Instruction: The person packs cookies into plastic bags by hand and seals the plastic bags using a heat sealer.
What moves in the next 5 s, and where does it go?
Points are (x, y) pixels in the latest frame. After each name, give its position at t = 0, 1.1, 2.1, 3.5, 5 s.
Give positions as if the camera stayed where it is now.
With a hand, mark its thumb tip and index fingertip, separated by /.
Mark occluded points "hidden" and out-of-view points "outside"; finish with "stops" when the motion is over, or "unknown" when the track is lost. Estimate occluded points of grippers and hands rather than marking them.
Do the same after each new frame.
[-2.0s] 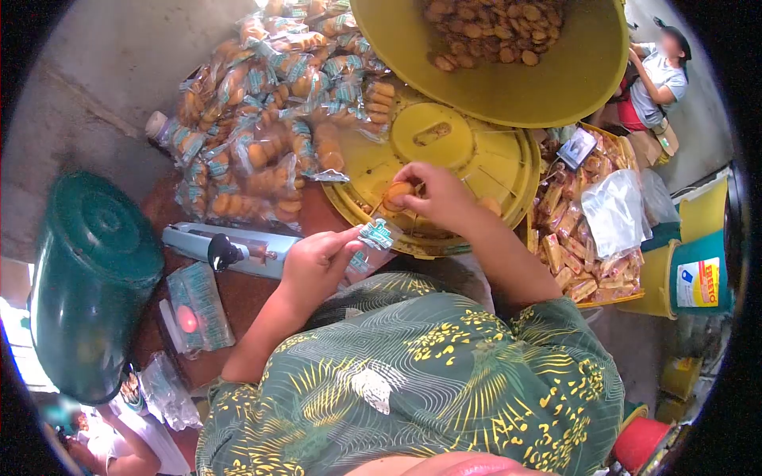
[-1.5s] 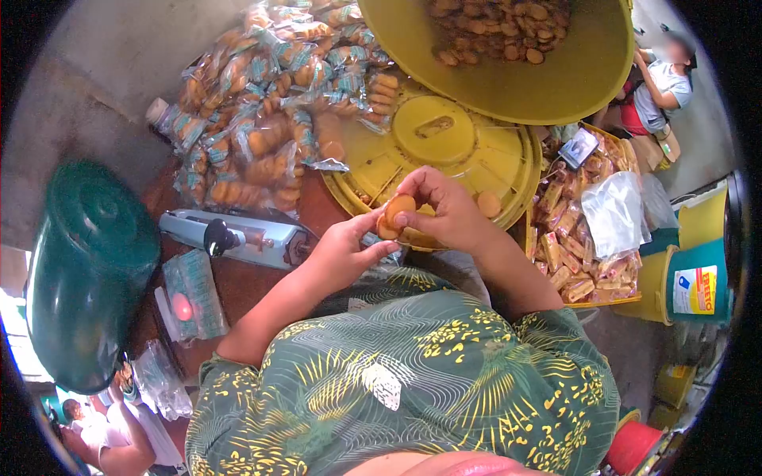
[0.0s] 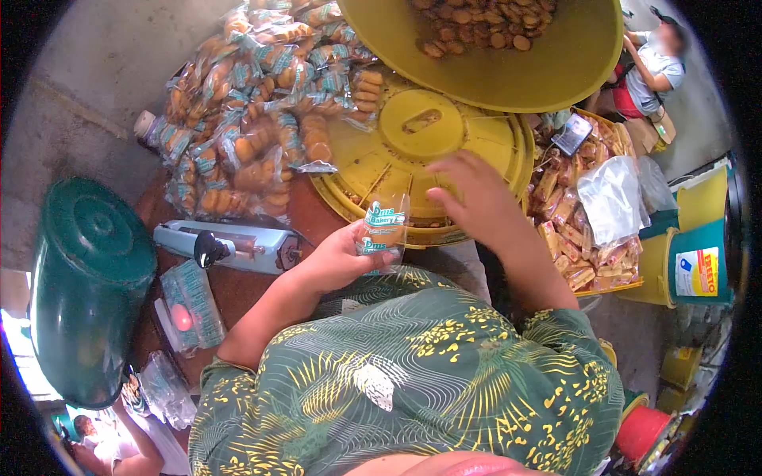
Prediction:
clear plastic bag with teal print: (383, 232) (397, 246) (387, 242) (351, 222) (387, 270)
left hand: (394, 259)/(395, 224) (397, 263)/(403, 229) (400, 269)/(400, 224) (368, 257)/(368, 217) (400, 302)/(403, 259)
right hand: (436, 192)/(441, 168) (422, 227)/(417, 207) (395, 223)/(398, 211) (425, 118)/(421, 102) (393, 241)/(392, 228)

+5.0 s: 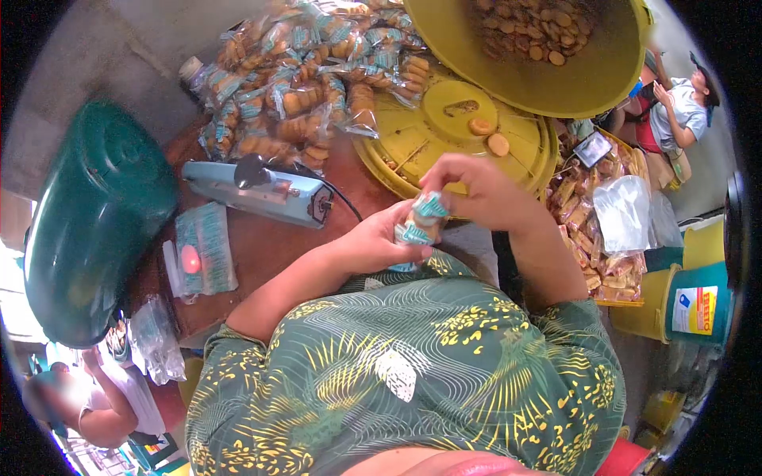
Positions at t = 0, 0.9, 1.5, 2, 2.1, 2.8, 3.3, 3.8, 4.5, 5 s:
clear plastic bag with teal print: (421, 223) (421, 221) (420, 206) (401, 189) (398, 238) (310, 216) (245, 231) (245, 228) (293, 296) hidden
left hand: (429, 256)/(435, 218) (430, 258)/(434, 214) (420, 258)/(424, 209) (319, 191)/(385, 185) (310, 192)/(379, 182) (306, 221)/(309, 197) (237, 220)/(244, 205) (238, 218)/(247, 201) (266, 331)/(279, 280) (168, 189)/(164, 185)
right hand: (434, 192)/(434, 181) (437, 191)/(436, 178) (432, 172)/(429, 141) (414, 159)/(411, 88) (419, 191)/(404, 105) (309, 186)/(291, 141) (239, 152)/(221, 137) (261, 173)/(248, 168) (301, 217)/(280, 188) (475, 175)/(479, 145)

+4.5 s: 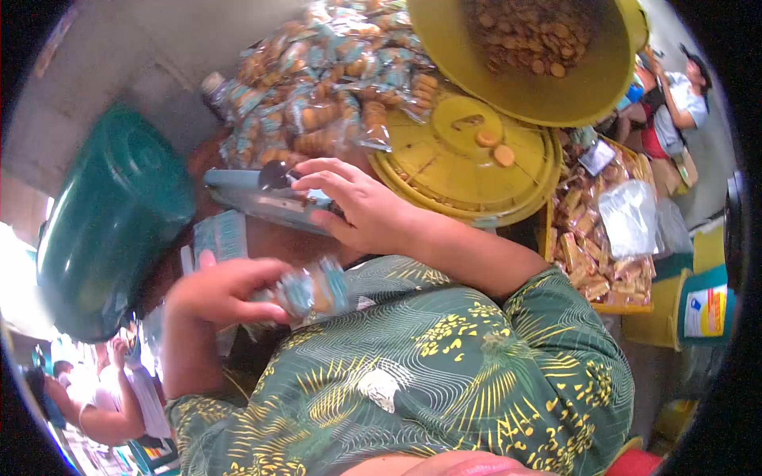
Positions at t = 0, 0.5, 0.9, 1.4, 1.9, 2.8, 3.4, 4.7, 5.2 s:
clear plastic bag with teal print: hidden hidden hidden hidden (184, 222) (418, 212) (429, 192) (441, 184) (440, 179)
pair of round golden cookies: hidden hidden hidden hidden hidden (497, 157) (468, 162) (478, 158) (483, 156)
left hand: (282, 323)/(296, 277) (192, 193)/(187, 189) (223, 232)/(216, 225) (224, 230)/(215, 221) (168, 208)/(166, 206) (412, 198)/(407, 195) (408, 191)/(406, 191) (425, 186)/(432, 173) (423, 183)/(429, 172)
right hand: (320, 217)/(301, 190) (481, 182)/(483, 154) (483, 69)/(495, 49) (490, 65)/(502, 50) (486, 108)/(485, 94) (444, 196)/(446, 188) (474, 185)/(471, 160) (481, 160)/(480, 148) (481, 156)/(476, 137)

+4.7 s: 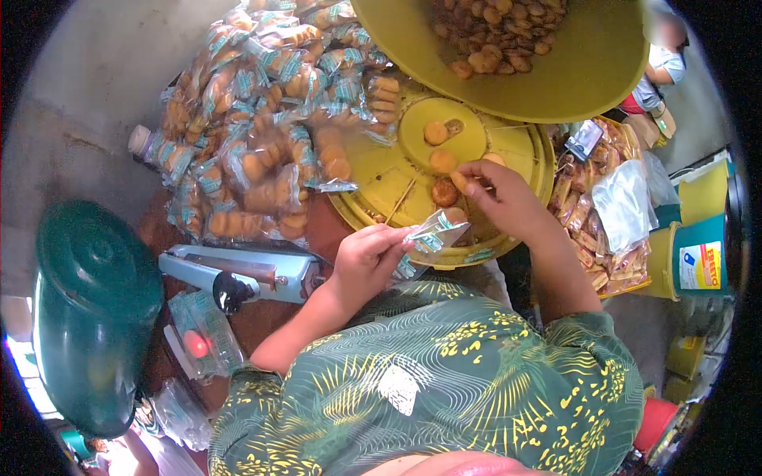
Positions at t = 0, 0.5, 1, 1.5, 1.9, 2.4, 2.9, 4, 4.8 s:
clear plastic bag with teal print: (429, 238) (426, 232) (428, 235) (411, 252) (405, 263) (406, 269) (406, 266) (419, 244) (421, 247)
round golden cookie: (442, 161) (442, 161) (442, 161) (442, 161) (442, 161) (442, 161) (442, 161) hidden (443, 190)
pair of round golden cookies: (464, 182) (474, 192) (472, 197) (418, 224) (400, 229) (391, 226) (391, 218) hidden hidden
left hand: (409, 244)/(415, 227) (407, 241)/(411, 224) (408, 243)/(413, 224) (420, 256)/(415, 215) (419, 256)/(409, 207) (411, 252)/(390, 191) (405, 256)/(384, 192) (424, 272)/(430, 234) (427, 278)/(431, 240)
right hand: (470, 189)/(465, 171) (475, 201)/(465, 170) (477, 205)/(467, 172) (421, 226)/(428, 214) (405, 229)/(408, 213) (400, 247)/(405, 230) (399, 238)/(400, 226) (432, 196)/(415, 154) (437, 193)/(437, 182)

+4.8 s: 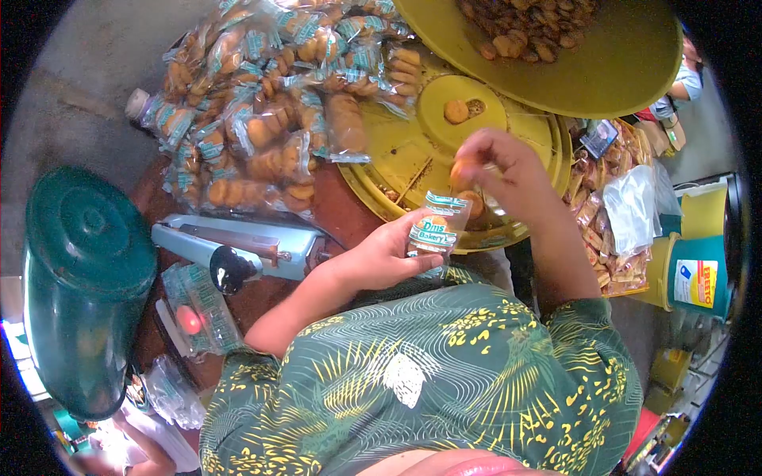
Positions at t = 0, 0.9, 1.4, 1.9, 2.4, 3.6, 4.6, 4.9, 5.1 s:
clear plastic bag with teal print: (437, 228) (434, 226) (435, 233) (435, 231) (425, 228) (420, 229) (426, 218) (427, 219) (434, 230)
round golden cookie: (464, 171) (462, 165) (465, 167) (445, 207) hidden hidden hidden hidden hidden
round browned cookie: (472, 205) (472, 205) (472, 205) (472, 205) (472, 205) (472, 205) (472, 205) (469, 189) (472, 163)
left hand: (441, 262)/(448, 222) (442, 259)/(447, 218) (444, 259)/(450, 209) (444, 260)/(446, 217) (440, 263)/(444, 212) (440, 259)/(442, 216) (440, 258)/(437, 209) (439, 260)/(434, 208) (439, 269)/(442, 218)
right hand: (461, 174)/(461, 162) (468, 153)/(474, 148) (469, 158)/(476, 150) (453, 206)/(460, 198) (432, 211)/(438, 192) (427, 216)/(432, 202) (462, 200)/(467, 180) (474, 204)/(477, 182) (481, 168)/(483, 151)

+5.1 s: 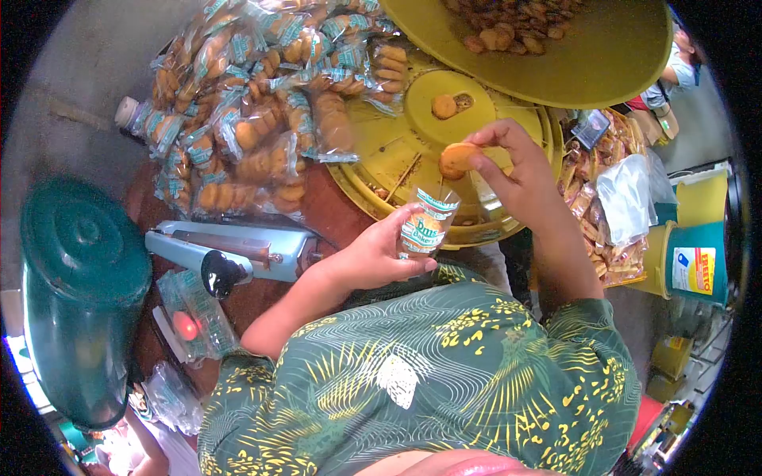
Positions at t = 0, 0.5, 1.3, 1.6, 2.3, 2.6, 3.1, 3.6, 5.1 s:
clear plastic bag with teal print: (425, 226) (415, 223) (312, 335) (259, 308) (226, 296) (226, 304) (303, 370) hidden hidden
light blue heat sealer: (230, 251) (230, 251) (230, 251) (230, 251) (212, 271) (215, 272) (197, 319) stops
left hand: (431, 266)/(432, 214) (433, 257)/(428, 201) (233, 330)/(303, 263) (254, 306)/(249, 271) (210, 297)/(217, 270) (211, 287)/(214, 266) (292, 403)/(279, 350) (338, 319)/(342, 299) (96, 364)/(87, 357)
right hand: (469, 162)/(471, 145) (426, 210)/(428, 190) (301, 287)/(260, 233) (255, 243)/(222, 219) (233, 259)/(201, 248) (234, 263)/(217, 250) (395, 320)/(373, 310) (526, 248)/(526, 230) (453, 215)/(453, 201)

